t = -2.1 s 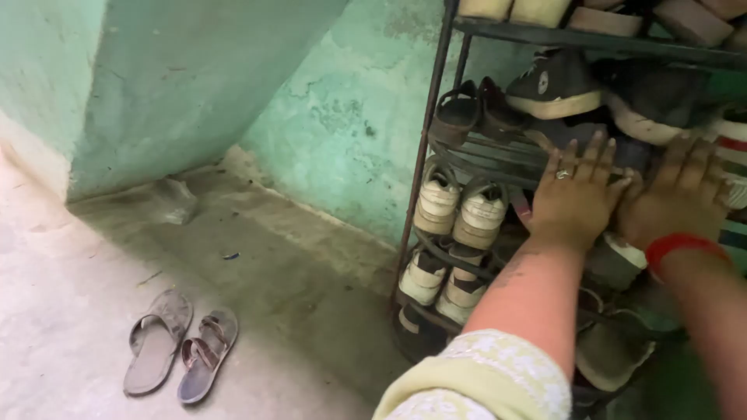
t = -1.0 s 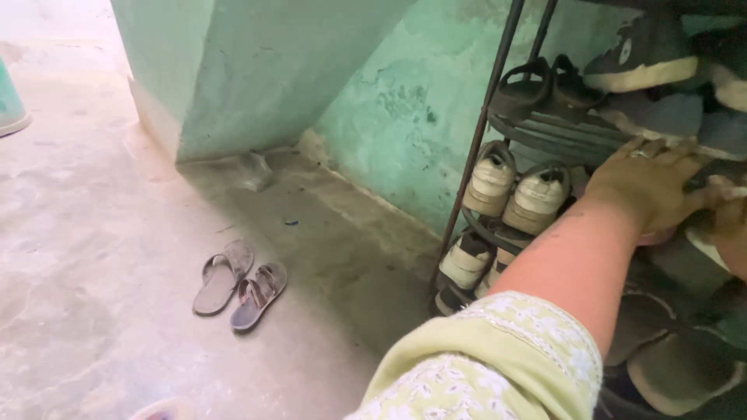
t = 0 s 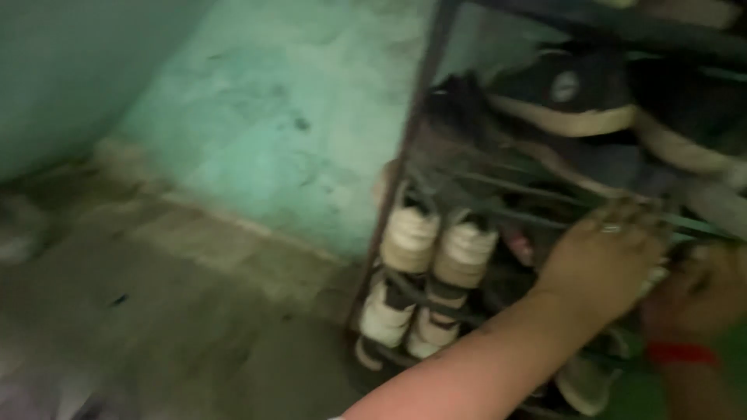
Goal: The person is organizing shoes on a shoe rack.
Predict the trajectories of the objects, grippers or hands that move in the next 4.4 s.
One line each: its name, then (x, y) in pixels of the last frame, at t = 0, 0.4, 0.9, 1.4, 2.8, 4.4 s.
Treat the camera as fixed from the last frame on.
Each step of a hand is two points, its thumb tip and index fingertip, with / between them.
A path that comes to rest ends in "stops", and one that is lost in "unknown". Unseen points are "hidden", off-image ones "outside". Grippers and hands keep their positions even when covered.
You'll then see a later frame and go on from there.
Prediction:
left hand: (649, 268)/(661, 227) (632, 220)/(642, 190) (642, 195)/(655, 159) (641, 183)/(653, 160) (617, 199)/(628, 151) (664, 136)/(700, 64)
right hand: (695, 253)/(694, 279) (669, 220)/(666, 244) (688, 202)/(685, 210) (681, 198)/(682, 194) (619, 151)/(714, 89) (647, 148)/(737, 82)

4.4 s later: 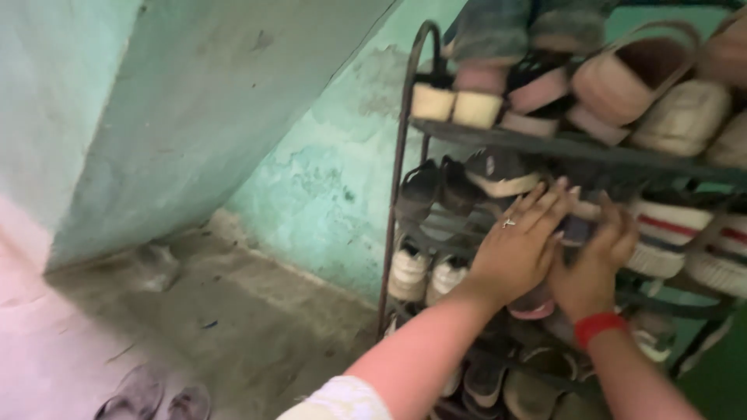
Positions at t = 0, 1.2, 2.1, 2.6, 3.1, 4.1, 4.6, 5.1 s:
pink clog: (630, 76) (651, 58) (648, 61) (653, 62) (638, 75) (670, 41) (659, 48) (647, 49)
pink clog: (730, 52) outside outside outside outside outside outside outside
left hand: (556, 239)/(571, 189) (649, 115)/(651, 20) (645, 132)/(665, 14) (671, 136)/(655, 14) (645, 123)/(619, 69) (694, 87)/(626, 48) (649, 86)/(634, 45) (650, 91)/(620, 48)
right hand: (554, 240)/(607, 195) (718, 81)/outside (738, 59)/outside (725, 84)/outside unknown

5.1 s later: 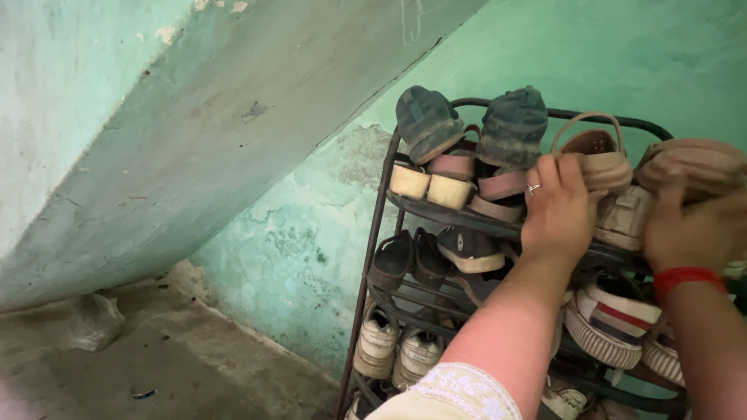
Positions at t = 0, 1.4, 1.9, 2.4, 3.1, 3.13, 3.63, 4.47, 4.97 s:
pink clog: (693, 168) (678, 170) (675, 168) (675, 172) (660, 175) stops
off-white sneaker: hidden hidden (725, 257) (725, 257) (683, 227) (683, 226) (692, 229) (690, 227) (680, 228)
left hand: (598, 193)/(574, 156) (597, 207)/(587, 152) (593, 201)/(591, 157) (600, 210)/(591, 159) (610, 212)/(643, 191) (610, 212)/(641, 189) (606, 227)/(635, 185) (615, 207)/(641, 186) (583, 216)/(590, 167)
right hand: (674, 190)/(740, 195) (627, 198)/(711, 181) (611, 201)/(682, 177) (613, 198)/(687, 175) (701, 212)/(710, 223) (700, 213)/(707, 227) (690, 229)/(694, 238) (687, 225)/(718, 225) (666, 227)/(737, 213)

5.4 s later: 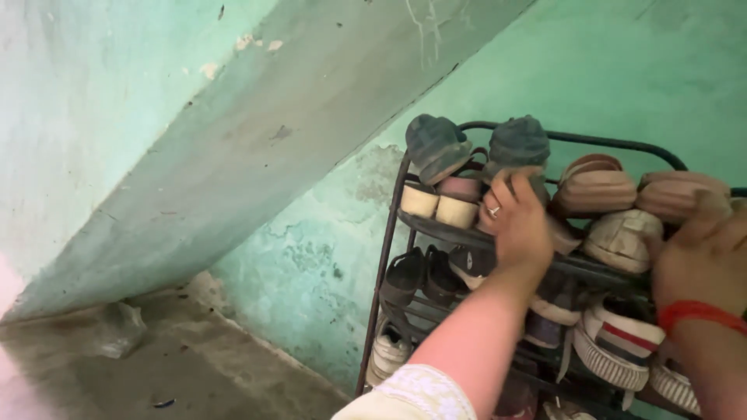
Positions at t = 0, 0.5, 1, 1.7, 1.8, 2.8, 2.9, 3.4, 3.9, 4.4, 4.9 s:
dark blue sneaker: (518, 148) (523, 146) (529, 147) (531, 150) (534, 150) (536, 142) (538, 143) (539, 143) (539, 145) (538, 144) (547, 139)
off-white sneaker: (695, 254) (686, 269) (686, 269) (686, 269) (686, 269) hidden hidden hidden hidden hidden hidden
left hand: (533, 212)/(520, 176) (539, 201)/(530, 171) (545, 229)/(521, 162) (548, 223)/(536, 163) (549, 222)/(537, 162) (557, 217)/(548, 159) (554, 208)/(549, 160) (559, 217)/(553, 161) (551, 210)/(545, 156) (547, 205)/(533, 156) (544, 206)/(540, 158)
right hand: (659, 233)/(735, 203) (599, 200)/(633, 195) (554, 223)/(612, 200) (570, 221)/(632, 204) (571, 218)/(635, 208) (571, 220)/(574, 195) (569, 219)/(574, 196) (566, 222)/(563, 191) (574, 227)/(571, 196) (547, 207)/(544, 160) (550, 213)/(562, 159)

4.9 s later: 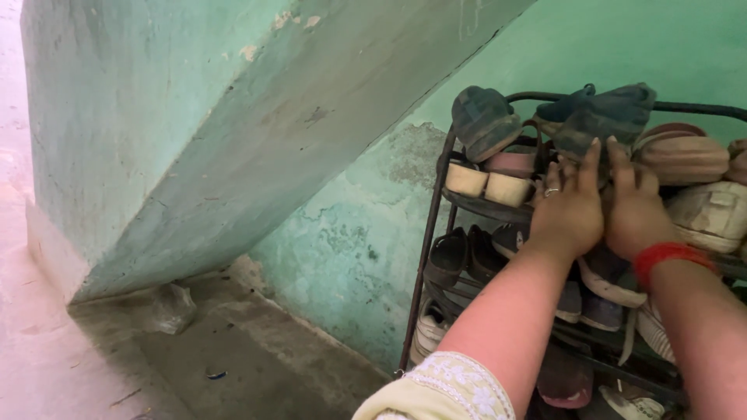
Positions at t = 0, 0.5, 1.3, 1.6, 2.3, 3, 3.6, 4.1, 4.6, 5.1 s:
dark blue sneaker: (484, 123) (484, 123) (484, 123) (484, 123) (484, 123) (490, 128) (500, 132) (497, 135) (489, 132) (502, 122)
dark blue sneaker: (601, 119) (612, 122) (610, 122) (611, 122) (610, 125) (605, 137) (611, 141) (588, 139) (579, 137) (602, 127)
left hand: (595, 192)/(592, 140) (610, 194)/(597, 137) (609, 193)/(601, 141) (606, 191)/(601, 142) (601, 197)/(603, 147) (582, 222)/(516, 148) (568, 198)/(543, 149) (571, 197)/(543, 149) (564, 204)/(491, 148) (552, 130)/(472, 159)
right hand: (603, 198)/(617, 141) (614, 199)/(622, 142) (609, 200)/(622, 148) (604, 202)/(622, 148) (603, 197)/(621, 150) (603, 210)/(628, 162) (573, 203)/(652, 156) (579, 203)/(609, 149) (573, 205)/(581, 159) (567, 193)/(647, 152)

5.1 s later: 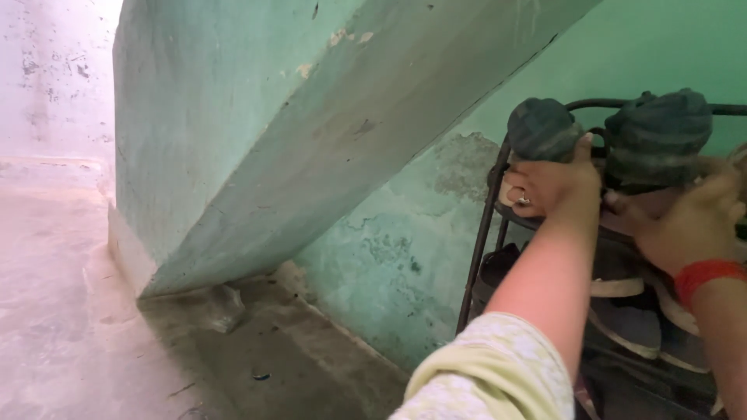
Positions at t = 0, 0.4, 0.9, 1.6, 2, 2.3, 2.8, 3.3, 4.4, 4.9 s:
dark blue sneaker: (544, 132) (589, 134) (593, 130) (572, 127) (552, 128) (535, 131) (564, 124) (544, 125) (537, 127) (536, 127)
dark blue sneaker: (657, 138) (677, 142) (675, 141) (646, 132) (639, 139) (640, 138) (637, 137) (634, 135) (640, 130) (638, 128)
pink-soled sandal: (642, 205) (639, 206) (636, 208) (653, 198) (647, 201) (646, 202) (643, 199) (638, 199) (635, 196) (629, 198)
left hand: (599, 141)/(510, 170) (623, 176)/(548, 139) (608, 181)/(562, 125) (583, 171)/(546, 126) (578, 166)/(523, 139) (576, 142)/(497, 146) (580, 166)/(554, 113) (563, 162)/(533, 124) (592, 177)/(600, 133) (587, 174)/(603, 130)
right hand: (616, 208)/(712, 164) (644, 181)/(737, 183) (657, 183)/(728, 183) (618, 193)/(685, 164) (611, 201)/(693, 167) (611, 201)/(697, 165) (604, 203)/(684, 166) (603, 205)/(672, 162) (602, 206)/(664, 176) (600, 210)/(644, 171)

